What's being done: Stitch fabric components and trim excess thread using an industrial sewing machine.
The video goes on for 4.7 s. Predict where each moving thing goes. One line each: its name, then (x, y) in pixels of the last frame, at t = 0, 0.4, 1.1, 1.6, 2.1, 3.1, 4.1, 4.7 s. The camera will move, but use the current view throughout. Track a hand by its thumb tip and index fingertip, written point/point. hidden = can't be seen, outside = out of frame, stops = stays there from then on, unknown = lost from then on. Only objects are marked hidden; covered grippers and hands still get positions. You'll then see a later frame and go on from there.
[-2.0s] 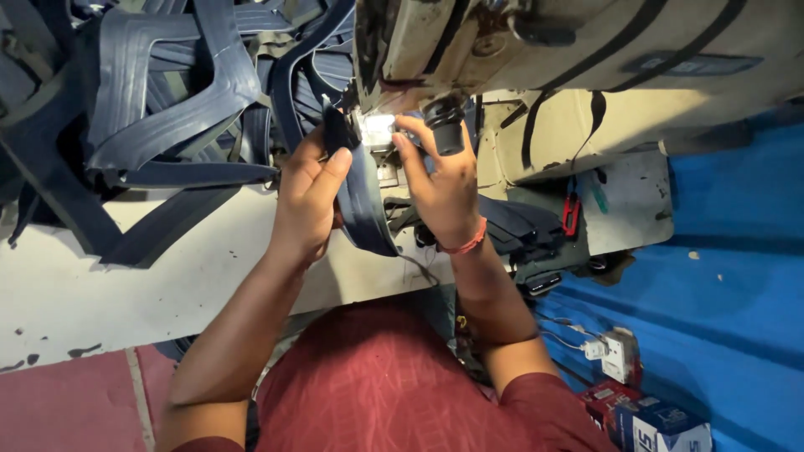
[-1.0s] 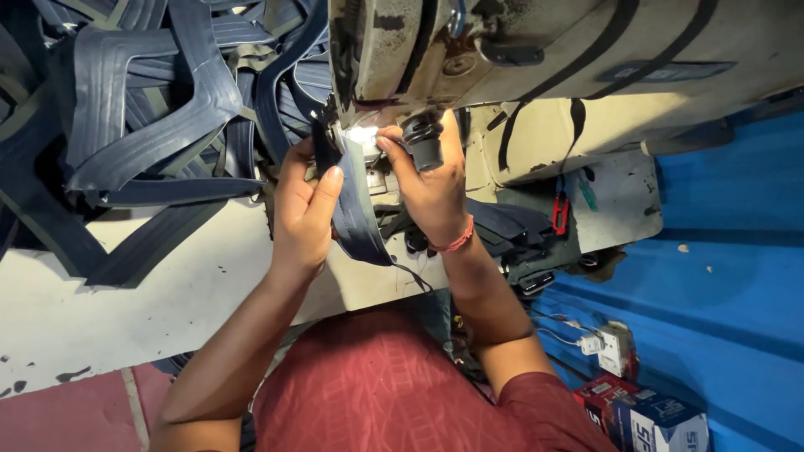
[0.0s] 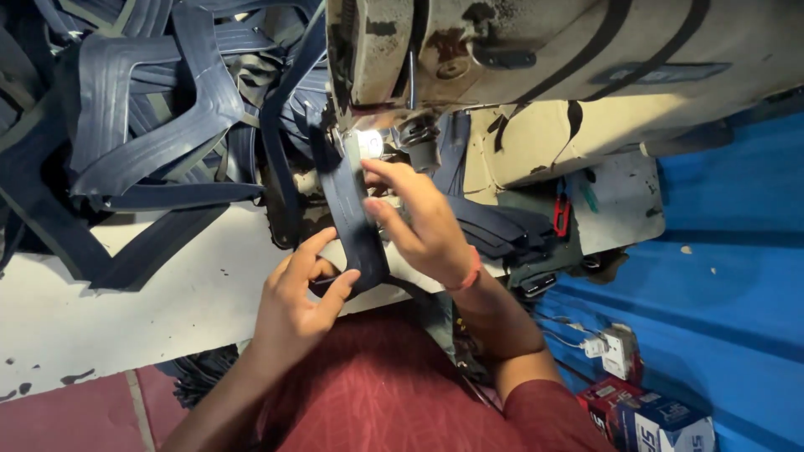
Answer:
navy L-shaped fabric piece: (342, 188) (341, 194) (332, 188) (325, 168) (315, 145) (335, 184) (329, 159) (326, 148)
left hand: (348, 278)/(331, 234) (349, 279)/(338, 244) (322, 220)/(319, 183) (313, 182)/(310, 143) (298, 155)/(299, 122) (333, 269)/(331, 235) (344, 250)/(327, 206) (340, 215)/(321, 174)
right hand: (380, 194)/(378, 161) (361, 191)/(349, 154) (355, 204)/(347, 153) (362, 207)/(352, 170) (382, 191)/(352, 158) (391, 207)/(379, 186) (357, 194)/(346, 151) (365, 190)/(349, 155)

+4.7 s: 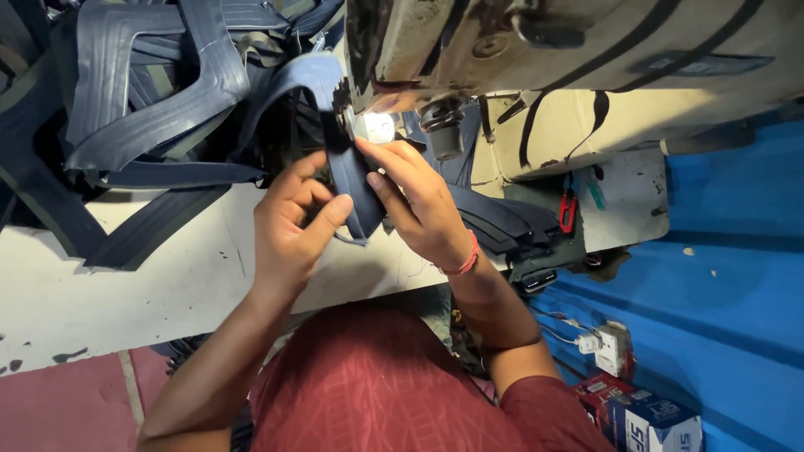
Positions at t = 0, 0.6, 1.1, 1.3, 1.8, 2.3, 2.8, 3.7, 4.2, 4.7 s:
navy L-shaped fabric piece: (334, 132) (320, 76) (291, 62) (327, 161) (380, 202) (361, 218) (367, 236) (369, 188) (363, 154) (368, 140)
left hand: (346, 203)/(327, 159) (324, 144)/(322, 105) (318, 116)/(314, 108) (330, 93)/(348, 86) (316, 59)/(323, 36) (350, 186)/(338, 150) (357, 189)/(341, 158) (352, 224)/(346, 210) (343, 178)/(333, 163) (326, 139)/(325, 117)
right hand: (373, 178)/(358, 140) (373, 180)/(357, 140) (408, 138)/(405, 115) (402, 103)/(399, 92) (379, 192)/(391, 148) (365, 218)/(384, 155) (409, 273)/(400, 255) (423, 197)/(410, 179) (413, 147)/(405, 130) (401, 166)/(395, 146)

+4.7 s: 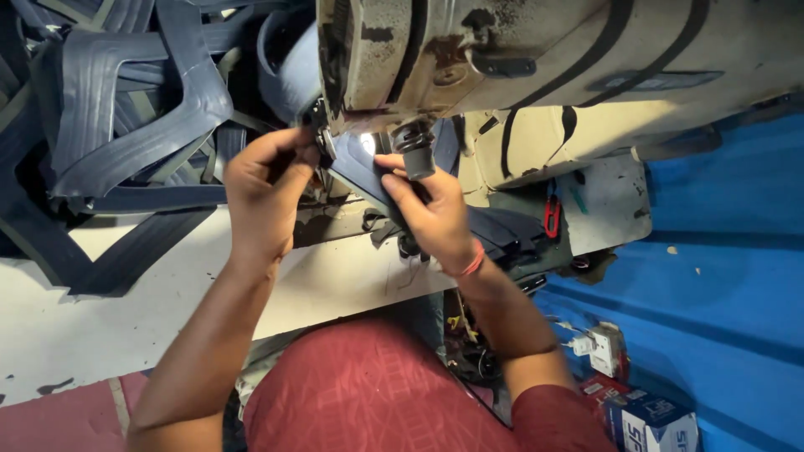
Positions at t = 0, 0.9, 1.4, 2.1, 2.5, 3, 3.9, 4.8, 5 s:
navy L-shaped fabric piece: (352, 157) (347, 198) (340, 183) (312, 114) (303, 75) stops
navy L-shaped fabric piece: hidden hidden hidden hidden (441, 207) (437, 203) (338, 281) (353, 246) (349, 233)
left hand: (311, 158)/(309, 136) (333, 223)/(330, 205) (323, 213)/(317, 192) (309, 140)/(304, 122) (334, 175)/(313, 153) (249, 120)/(243, 121) (329, 201)/(320, 170) (329, 207)/(318, 177) (330, 227)/(324, 199)
right hand: (386, 181)/(379, 162) (364, 218)/(366, 177) (358, 257)/(369, 203) (357, 189)/(357, 150) (347, 260)/(347, 230) (433, 233)/(450, 201) (379, 354)/(382, 317) (409, 282)/(400, 261) (406, 256)/(397, 236)

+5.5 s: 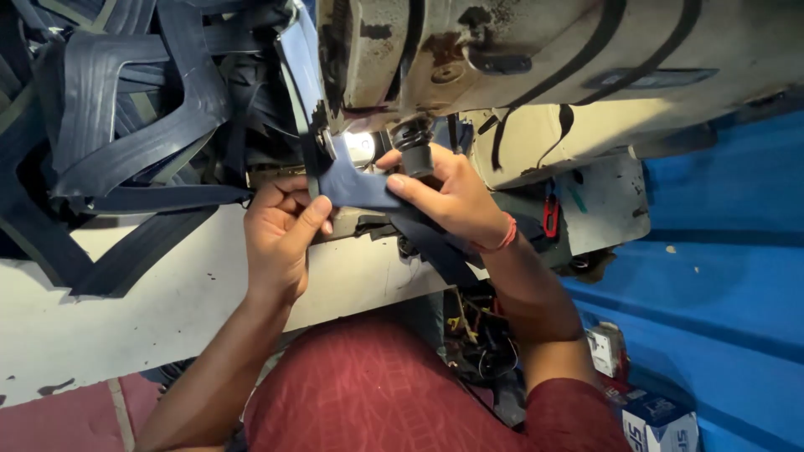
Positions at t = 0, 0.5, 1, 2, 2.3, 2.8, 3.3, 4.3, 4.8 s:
navy L-shaped fabric piece: (345, 182) (348, 174) (337, 189) (295, 85) (254, 169) (277, 219) (290, 198) (329, 203) (320, 188)
small black webbing tab: hidden hidden hidden hidden hidden (347, 238) (363, 226) hidden hidden
left hand: (325, 204)/(315, 184) (304, 144)/(308, 127) (324, 217)/(317, 203) (283, 104)/(283, 84) (268, 187)/(270, 147) (311, 206)/(291, 187) (282, 245)/(263, 214) (340, 270)/(325, 235) (320, 228)/(309, 187)
right hand: (394, 184)/(382, 167) (366, 197)/(362, 173) (352, 215)/(351, 166) (347, 210)/(347, 160) (353, 261)/(350, 224) (352, 262)/(346, 241) (373, 235)/(368, 220) (350, 193)/(338, 158) (357, 191)/(340, 158)

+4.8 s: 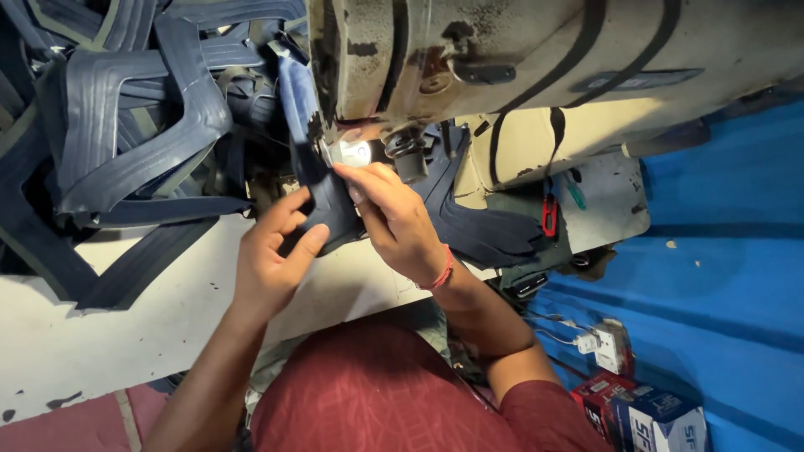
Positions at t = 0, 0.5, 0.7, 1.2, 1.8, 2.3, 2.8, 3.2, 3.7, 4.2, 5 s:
navy L-shaped fabric piece: (320, 195) (308, 159) (295, 138) (304, 165) (315, 177) (315, 161) (299, 121) (255, 112) (342, 153) (358, 236) (352, 249)
left hand: (322, 234)/(310, 194) (297, 181)/(297, 140) (291, 169)/(290, 132) (312, 245)/(305, 236) (339, 260)/(325, 242) (325, 220)/(320, 210) (306, 171)/(300, 160) (294, 157)/(287, 158) (304, 125)/(312, 121) (313, 130)/(298, 124) (338, 215)/(319, 182)
right hand: (357, 196)/(339, 165) (356, 210)/(336, 179) (363, 208)/(337, 176) (360, 204)/(348, 172) (350, 202)/(336, 165) (352, 201)/(336, 167) (361, 203)/(337, 170) (361, 203)/(341, 168) (381, 141)/(394, 140) (361, 233)/(365, 177) (379, 273)/(373, 239)

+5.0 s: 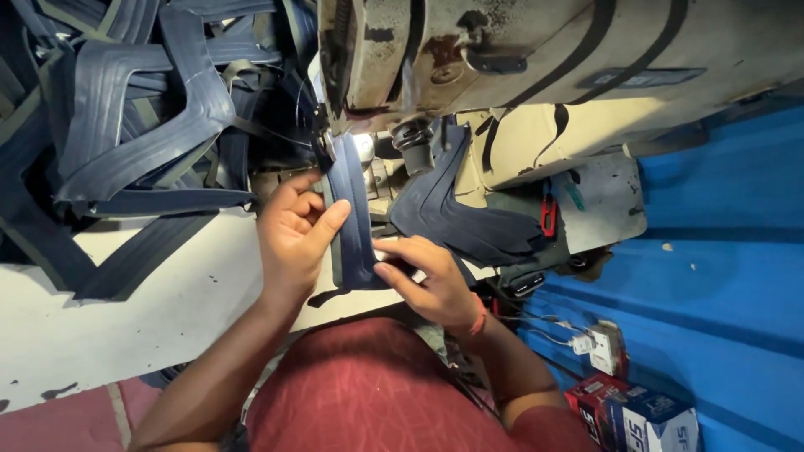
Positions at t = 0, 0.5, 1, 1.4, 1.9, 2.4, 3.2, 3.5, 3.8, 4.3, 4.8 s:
navy L-shaped fabric piece: (354, 245) (360, 224) (353, 185) (352, 160) (349, 184) (347, 199) (339, 160) (325, 132) (305, 80) stops
navy L-shaped fabric piece: hidden hidden hidden hidden hidden hidden hidden hidden (439, 210) (366, 246) (342, 278)
left hand: (342, 210)/(324, 177) (341, 235)/(330, 209) (335, 217)/(327, 200) (325, 180)/(317, 163) (314, 142)/(316, 123) (329, 227)/(321, 208) (313, 160)/(305, 150) (302, 128)/(296, 121) (304, 167)/(301, 160) (365, 244)/(362, 229) (328, 228)/(322, 188)
right hand: (381, 269)/(377, 234) (403, 245)/(394, 224) (395, 193)/(384, 170) (388, 167)/(383, 145) (364, 205)/(365, 172) (361, 216)/(363, 170) (362, 219)/(365, 173) (360, 194)/(359, 154) (367, 248)/(381, 201) (384, 304)/(384, 291) (387, 332)/(373, 315)

